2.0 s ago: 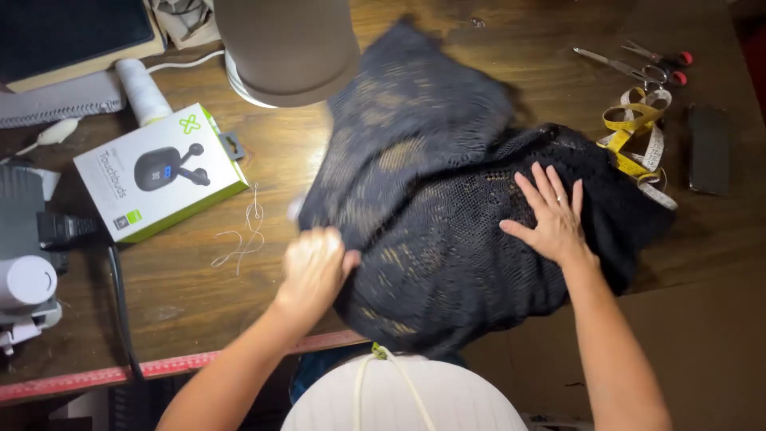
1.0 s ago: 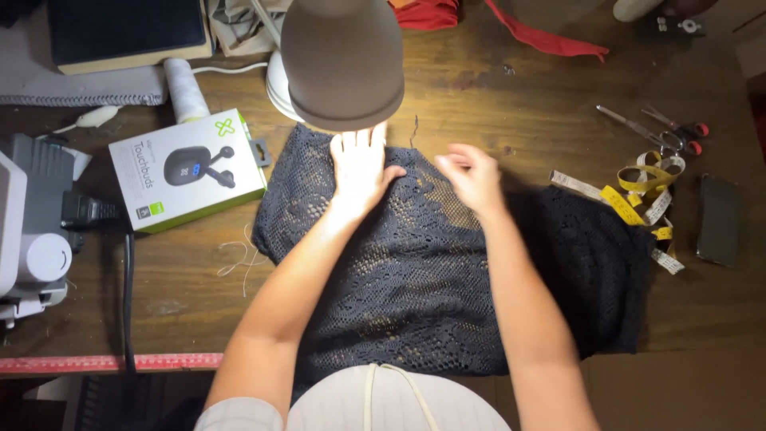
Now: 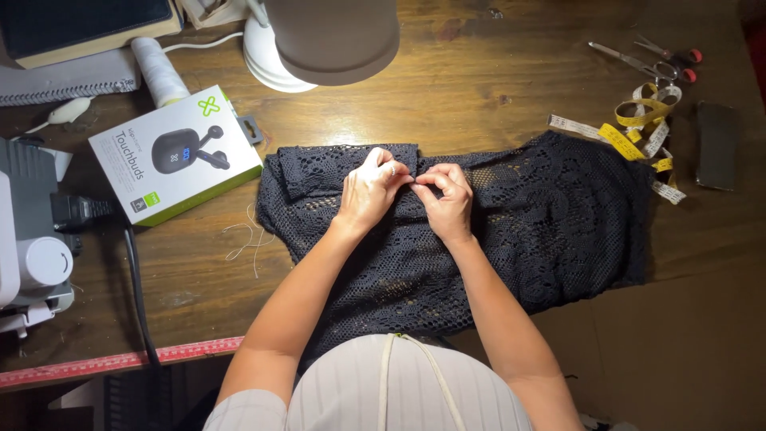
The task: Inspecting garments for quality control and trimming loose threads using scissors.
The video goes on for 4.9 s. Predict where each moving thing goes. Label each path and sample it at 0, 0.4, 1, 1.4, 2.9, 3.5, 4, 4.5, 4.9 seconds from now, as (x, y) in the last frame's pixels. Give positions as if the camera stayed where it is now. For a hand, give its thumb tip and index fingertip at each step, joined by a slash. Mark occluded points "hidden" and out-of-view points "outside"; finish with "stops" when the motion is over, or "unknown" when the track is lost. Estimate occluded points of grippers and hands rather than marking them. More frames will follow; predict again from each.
black lace top: (449, 239) (445, 235) (440, 232) (447, 219) (445, 229) (486, 221) (569, 130) (430, 170) (420, 171)
green thread snips: (399, 335) (405, 334) (435, 328) (431, 240) (452, 324) stops
left hand: (409, 177)/(405, 172) (398, 185)/(399, 184) (392, 187)/(391, 189) (390, 188)/(393, 188) (347, 207)/(340, 167) (291, 51)/(294, 53) (354, 259)/(378, 252) (422, 297)/(419, 244) (460, 281)/(466, 266)
right hand: (415, 184)/(419, 181) (430, 320)/(420, 342) (450, 356)/(460, 355) (424, 218)/(399, 224) (569, 158)/(580, 130) unknown

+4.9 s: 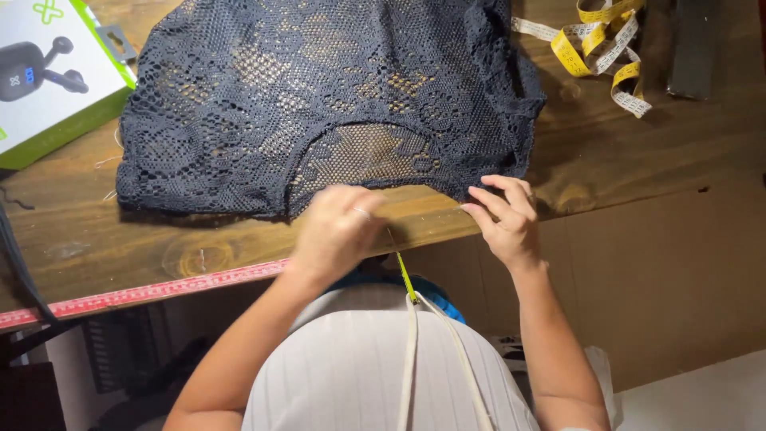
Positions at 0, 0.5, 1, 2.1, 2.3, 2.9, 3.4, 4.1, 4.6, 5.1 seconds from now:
black lace top: (329, 90) (331, 93) (322, 93) (321, 101) (321, 99) (322, 97) (323, 100) (370, 87) (393, 80) (374, 79)
green thread snips: (403, 271) (403, 271) (403, 271) (469, 184) (465, 183) (464, 186) (479, 213) hidden hidden hidden
left hand: (383, 217)/(386, 199) (482, 198)/(479, 156) (463, 181)/(463, 176) (441, 164)/(446, 171) (442, 163)/(447, 171) (443, 165)/(446, 173) (423, 171)/(434, 187) (258, 250)/(233, 239) (328, 222)/(276, 216) (311, 194)/(314, 183)
right hand: (465, 202)/(471, 189) (485, 177)/(483, 187) (482, 183)/(478, 179) (468, 193)/(476, 182) (463, 189)/(471, 182) (462, 193)/(470, 183) (486, 223)/(502, 225) (611, 103)/(615, 95) (597, 162)/(636, 153) (423, 192)/(425, 197)

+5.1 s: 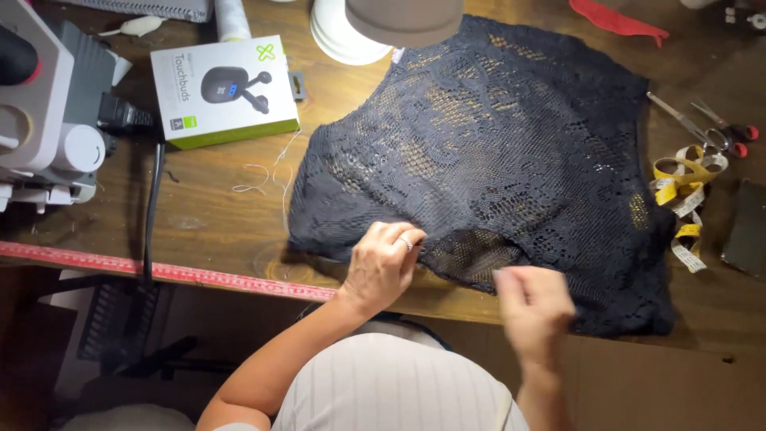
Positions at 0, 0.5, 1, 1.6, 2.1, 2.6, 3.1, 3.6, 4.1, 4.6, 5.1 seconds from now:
black lace top: (503, 174) (501, 186) (511, 188) (509, 184) (506, 178) (504, 176) (505, 172) (501, 169) stops
green thread snips: hidden hidden (476, 348) (476, 348) (481, 359) (484, 367) (384, 160) (374, 135) stops
small white garment tag: (397, 55) (397, 55) (397, 55) (382, 135) (376, 130) (372, 131) (372, 131) (364, 122) stops
left hand: (416, 244)/(422, 235) (451, 324)/(454, 273) (433, 218)/(418, 221) (389, 131)/(379, 138) (383, 140)/(385, 142) (379, 141)/(381, 142) (376, 144)/(376, 148) stops
right hand: (505, 272)/(507, 277) (488, 155)/(481, 149) (609, 252)/(637, 256) (454, 228)/(488, 197) (417, 331)/(407, 343) (497, 396)/(515, 351) (402, 171)/(380, 187) (392, 150)/(377, 165) stops

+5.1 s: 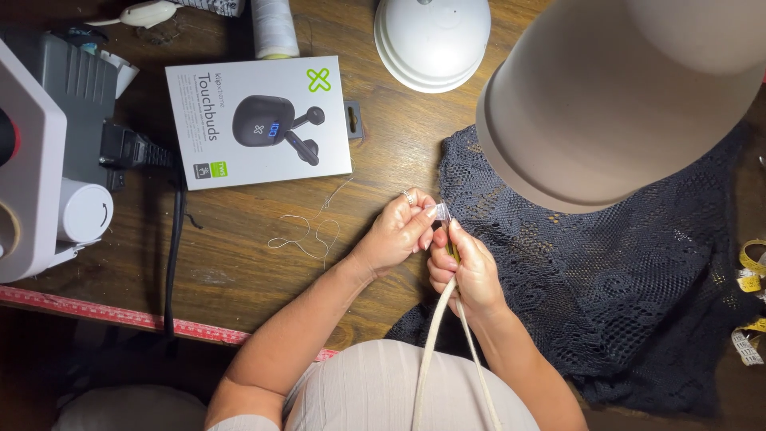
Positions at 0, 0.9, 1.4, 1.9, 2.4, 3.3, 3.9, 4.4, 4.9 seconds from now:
black lace top: (586, 269) (556, 272) (556, 272) (556, 272) (556, 272) (573, 309) (568, 305) (613, 334) (662, 349)
green thread snips: (450, 237) (462, 279) (424, 348) (380, 369) (414, 400) (470, 418) stops
small white garment tag: (439, 212) (371, 215) (230, 340) hidden hidden hidden hidden hidden hidden
left hand: (435, 208)/(435, 213) (368, 226)/(373, 222) (232, 348)/(232, 349) (237, 351)/(232, 339) (291, 325)/(284, 310) (503, 220)/(486, 215) (519, 266)/(521, 220) outside/(732, 252) outside
right hand: (454, 221)/(440, 241) (464, 264)/(447, 288) (418, 336)/(409, 357) (374, 360)/(366, 379) (425, 403)/(419, 390) (593, 309)/(613, 290) (602, 367)/(604, 347) (675, 397)/(690, 414) outside

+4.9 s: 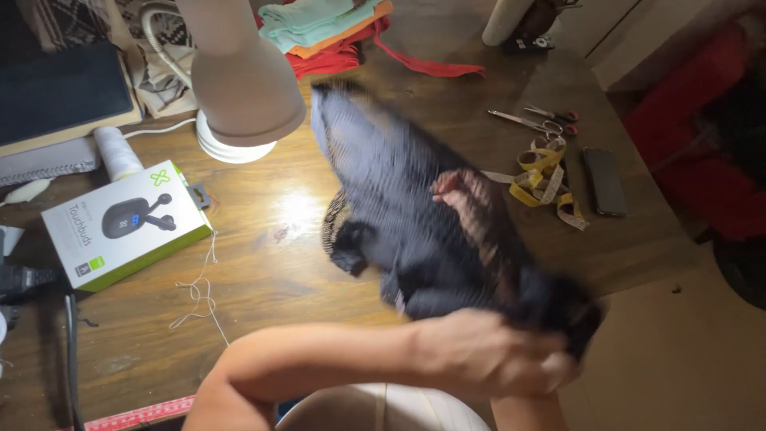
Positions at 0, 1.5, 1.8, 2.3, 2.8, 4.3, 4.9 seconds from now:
black lace top: (437, 221) (382, 301) (376, 278) (460, 242) (456, 234) (410, 248) (409, 244)
left hand: (525, 334)/(527, 347) (377, 305)/(384, 288) (356, 286)/(365, 260) (318, 233)/(326, 213) (281, 260)/(260, 241) (332, 278)/(330, 267) (334, 254)/(326, 253)
right hand: (519, 255)/(510, 240) (538, 261)/(552, 237) (499, 315)/(478, 306) (684, 198)/(663, 189) (652, 211)/(664, 200) (510, 273)/(505, 272) (541, 252)/(541, 251)

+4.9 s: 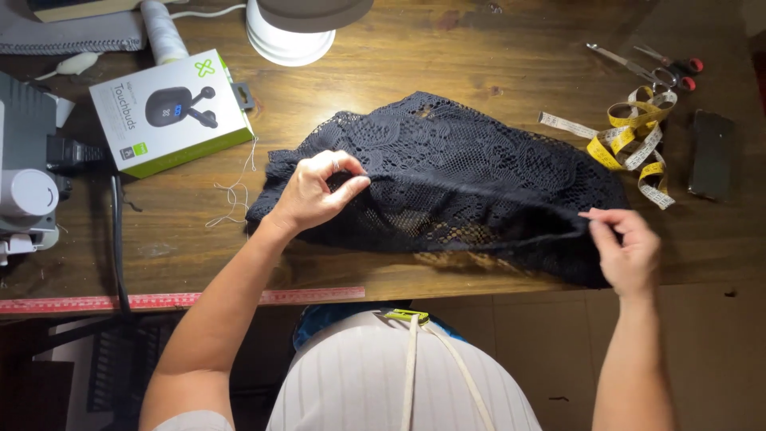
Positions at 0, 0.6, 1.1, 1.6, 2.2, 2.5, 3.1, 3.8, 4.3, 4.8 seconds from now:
black lace top: (449, 186) (481, 168) (518, 148) outside (458, 136) (433, 205) (434, 194) (440, 189) (431, 211) (391, 219)

